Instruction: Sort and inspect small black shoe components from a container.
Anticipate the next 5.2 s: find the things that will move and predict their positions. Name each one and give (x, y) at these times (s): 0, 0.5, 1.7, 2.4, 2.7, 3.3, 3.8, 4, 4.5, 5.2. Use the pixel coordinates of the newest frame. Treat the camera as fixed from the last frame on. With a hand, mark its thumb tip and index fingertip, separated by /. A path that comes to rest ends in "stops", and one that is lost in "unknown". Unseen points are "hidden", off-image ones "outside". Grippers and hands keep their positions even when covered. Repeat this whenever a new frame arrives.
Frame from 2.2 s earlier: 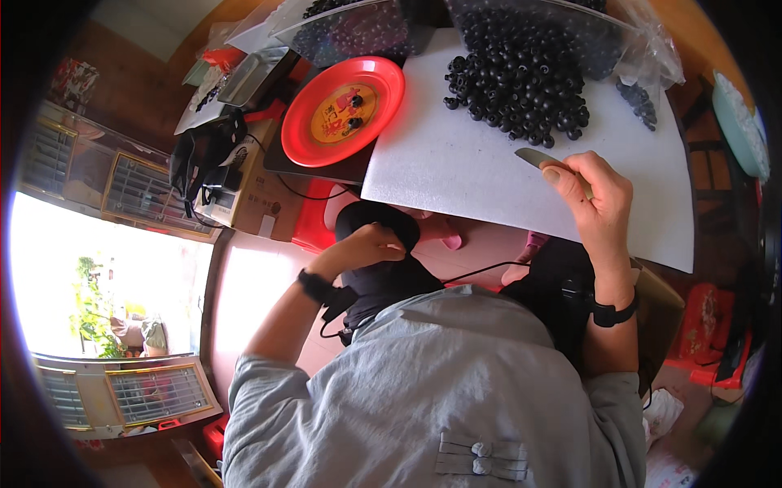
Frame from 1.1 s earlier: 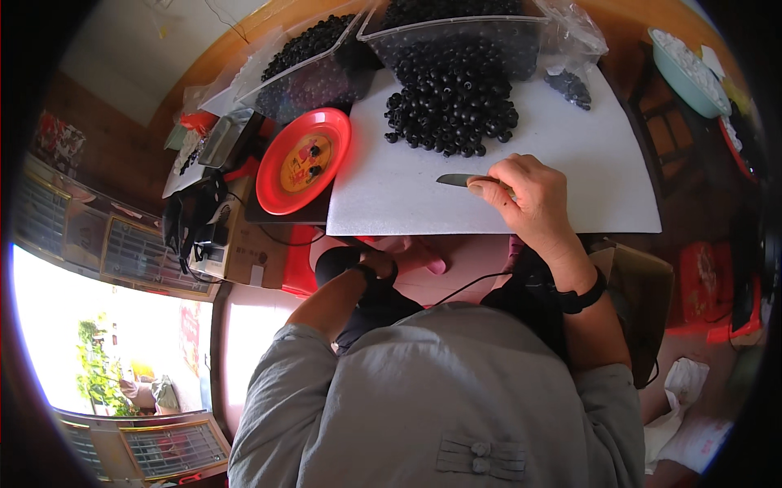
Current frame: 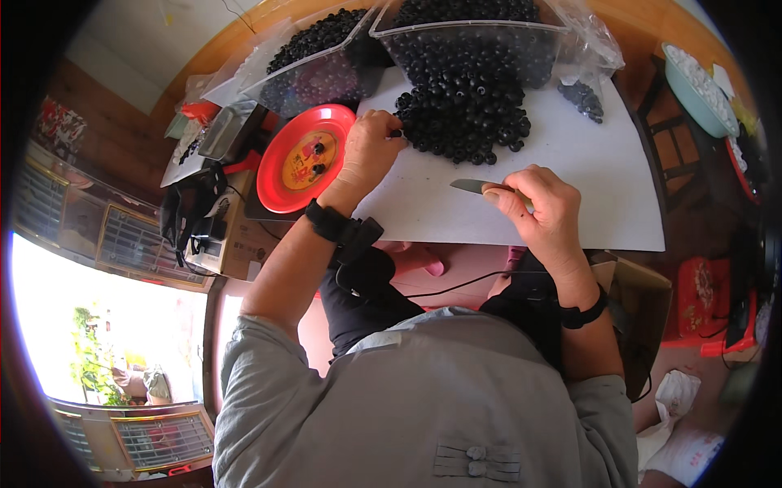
small knife with pale yellow-green handle: (483, 188) (481, 189) (483, 169) (477, 174) (476, 175) (486, 166) (476, 178) stops
small black bead: (396, 133) (423, 173) (449, 172) (446, 176) (446, 176) (445, 176) (446, 179) (446, 179) (444, 180) (320, 151)
left hand: (399, 143)/(397, 125) (415, 174)/(426, 160) (441, 174)/(460, 157) (443, 176)/(465, 159) (441, 177)/(464, 163) (440, 178)/(460, 162) (441, 180)/(461, 162) (439, 179)/(460, 165) (438, 178)/(458, 166) (331, 148)/(335, 138)
right hand: (491, 190)/(511, 195) (488, 191)/(510, 196) (486, 172)/(505, 183) (483, 178)/(505, 186) (483, 179)/(505, 187) (492, 173)/(509, 182) (485, 180)/(505, 189) stops

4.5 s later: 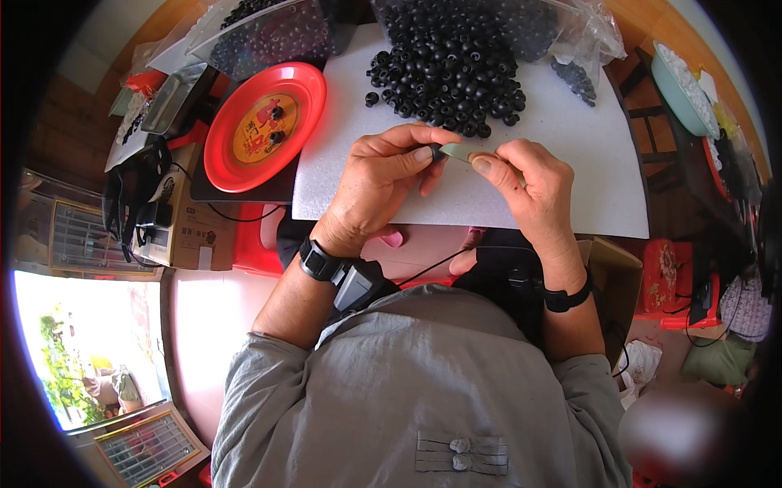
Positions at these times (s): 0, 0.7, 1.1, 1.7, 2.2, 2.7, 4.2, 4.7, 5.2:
small knife with pale yellow-green handle: (467, 154) (472, 157) (474, 154) (481, 147) (493, 135) (484, 138) (458, 168) (479, 146) (475, 147)
small black bead: (436, 152) (280, 116) (281, 125) stops
small black bead: (371, 99) (371, 99) (371, 96) (393, 117) (415, 141) (448, 140) (445, 148) stops
left hand: (428, 150)/(452, 137) (294, 112)/(299, 100) (375, 101)/(372, 88) (401, 138)/(410, 127) (410, 146)/(421, 133) (439, 140)/(459, 127) (435, 142)/(460, 132) stops
right hand: (478, 159)/(499, 169) (483, 159)/(503, 170) (484, 158)/(503, 169) (490, 154)/(502, 158) (502, 143)/(502, 135) (493, 135)/(509, 152) (473, 155)/(500, 168) (486, 144)/(509, 164) (484, 143)/(508, 165)

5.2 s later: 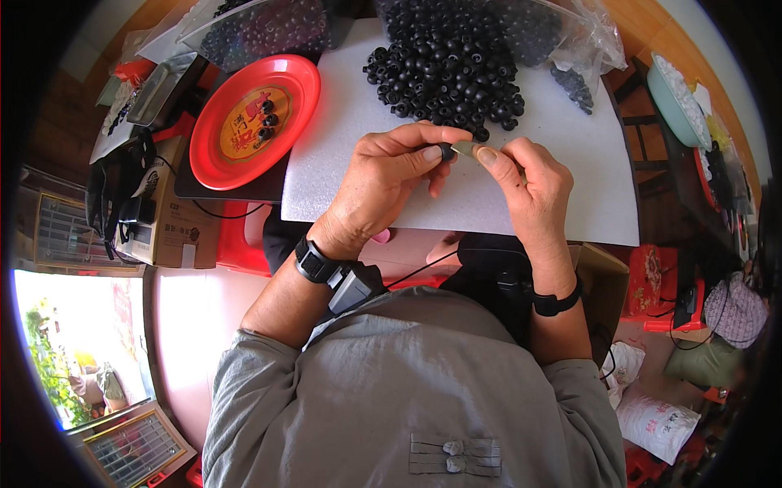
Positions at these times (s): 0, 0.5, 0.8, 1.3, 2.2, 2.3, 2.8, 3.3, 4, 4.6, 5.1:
small knife with pale yellow-green handle: (473, 150) (472, 151) (469, 151) (477, 149) (483, 150) (478, 154) (552, 110) (506, 132) (533, 136) (527, 167) (486, 144)
small black bead: (446, 151) (445, 151) (443, 152) (445, 150) (302, 111) (285, 108) stops
left hand: (438, 147)/(463, 136) (437, 148)/(462, 137) (435, 147)/(459, 138) (435, 148)/(458, 136) (318, 112)/(321, 85) (381, 119)/(381, 79) (445, 150)/(417, 81) (459, 157)/(432, 79) (454, 157)/(429, 84) (427, 158)/(435, 141) (420, 155)/(425, 142)
right hand: (483, 147)/(505, 170) (483, 149)/(503, 170) (480, 151)/(504, 173) (485, 148)/(506, 170) (492, 152)/(499, 156) (491, 159)/(496, 159) (544, 108)/(556, 107) (492, 109)/(508, 98) (536, 147)/(543, 136) (535, 170)/(538, 165) (499, 148)/(504, 145)

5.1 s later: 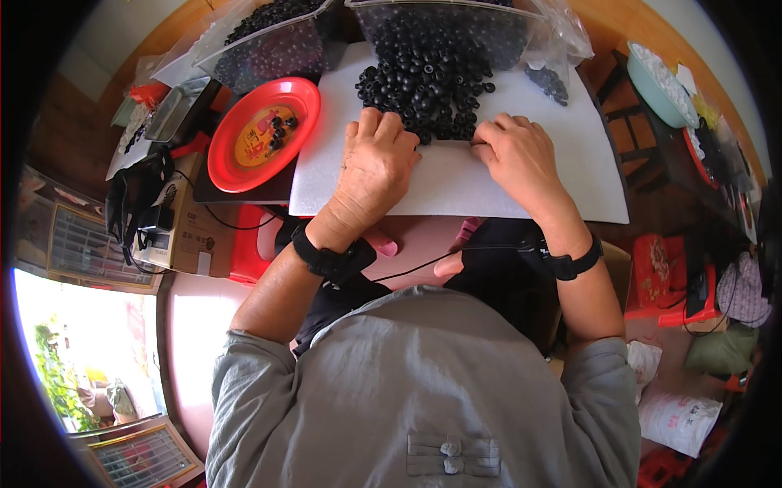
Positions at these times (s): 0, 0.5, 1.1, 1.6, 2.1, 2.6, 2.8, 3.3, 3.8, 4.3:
small knife with pale yellow-green handle: (469, 143) (444, 164) (464, 148) (457, 136) (439, 145) (436, 147) (436, 148) (424, 165) (437, 150) (445, 153)
small black bead: hidden (376, 161) (401, 157) (413, 146) (414, 150) (412, 151) (413, 151) (413, 153) (415, 154) (356, 136)
left hand: (410, 156)/(412, 144) (379, 166)/(381, 155) (394, 163)/(399, 151) (401, 141)/(421, 133) (402, 148)/(420, 133) (403, 147)/(424, 135) (404, 147)/(424, 135) (403, 147)/(422, 137) (404, 149)/(424, 138) (350, 142)/(361, 122)
right hand: (481, 145)/(485, 142) (455, 162)/(458, 158) (473, 150)/(480, 150) (469, 137)/(480, 144) (444, 142)/(466, 159) (443, 145)/(467, 162) (442, 146)/(467, 163) (436, 158)/(462, 169) (444, 148)/(470, 162) (452, 151)/(470, 161)

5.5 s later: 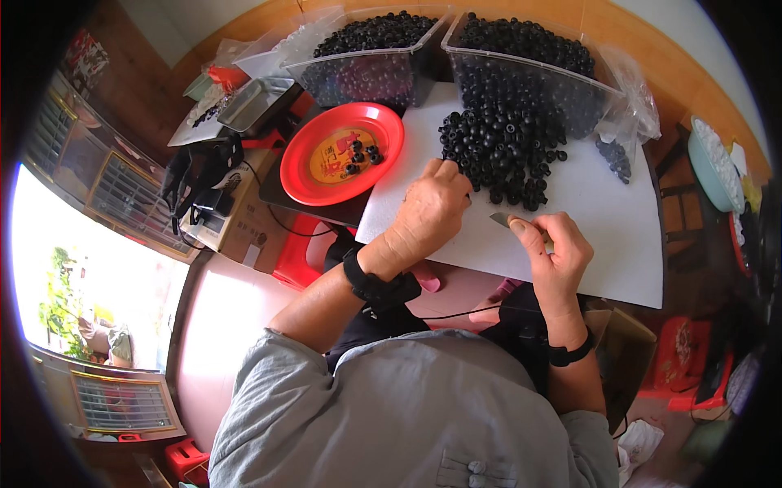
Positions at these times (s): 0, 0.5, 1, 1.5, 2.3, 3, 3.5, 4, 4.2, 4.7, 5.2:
small knife with pale yellow-green handle: (508, 221) (513, 219) (521, 204) (516, 208) (517, 213) stops
small black bead: (468, 195) (497, 198) (495, 203) (495, 207) stops
left hand: (462, 198)/(463, 189) (489, 199)/(498, 193) (489, 201)/(506, 193) (490, 209)/(508, 196) (487, 207)/(506, 200) (486, 204)/(505, 199) (487, 208)/(505, 200) stops
right hand: (517, 220)/(536, 231) (524, 220)/(539, 230) (529, 206)/(542, 221) (525, 210)/(539, 222) stops

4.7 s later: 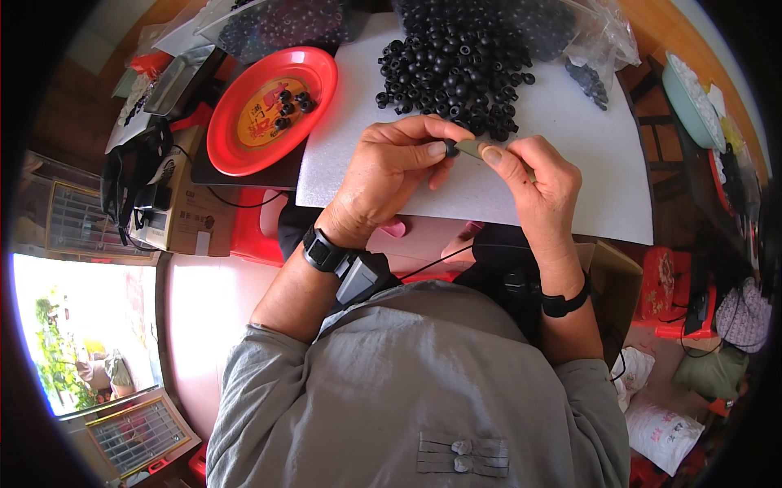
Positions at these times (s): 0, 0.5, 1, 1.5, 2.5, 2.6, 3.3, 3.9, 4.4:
small knife with pale yellow-green handle: (479, 149) (482, 151) (488, 147) (467, 154) (544, 132) (543, 131) (537, 140) stops
small black bead: (451, 148) (456, 145) (342, 99) hidden hidden hidden hidden hidden hidden
small black bead: hidden hidden hidden hidden (409, 134) (411, 134) (407, 127) (424, 136) (433, 146)
left hand: (443, 146)/(464, 136) (449, 147)/(471, 133) (342, 106)/(352, 88) (386, 114)/(386, 97) (396, 132)/(404, 125) (398, 133)/(405, 127) (395, 131)/(396, 116) (414, 144)/(417, 127) (429, 153)/(433, 141)
right hand: (489, 148)/(509, 164) (491, 153)/(511, 162) (499, 149)/(518, 158) (484, 153)/(502, 166) (538, 131)/(554, 137) (542, 138)/(553, 140) (541, 145)/(551, 144) stops

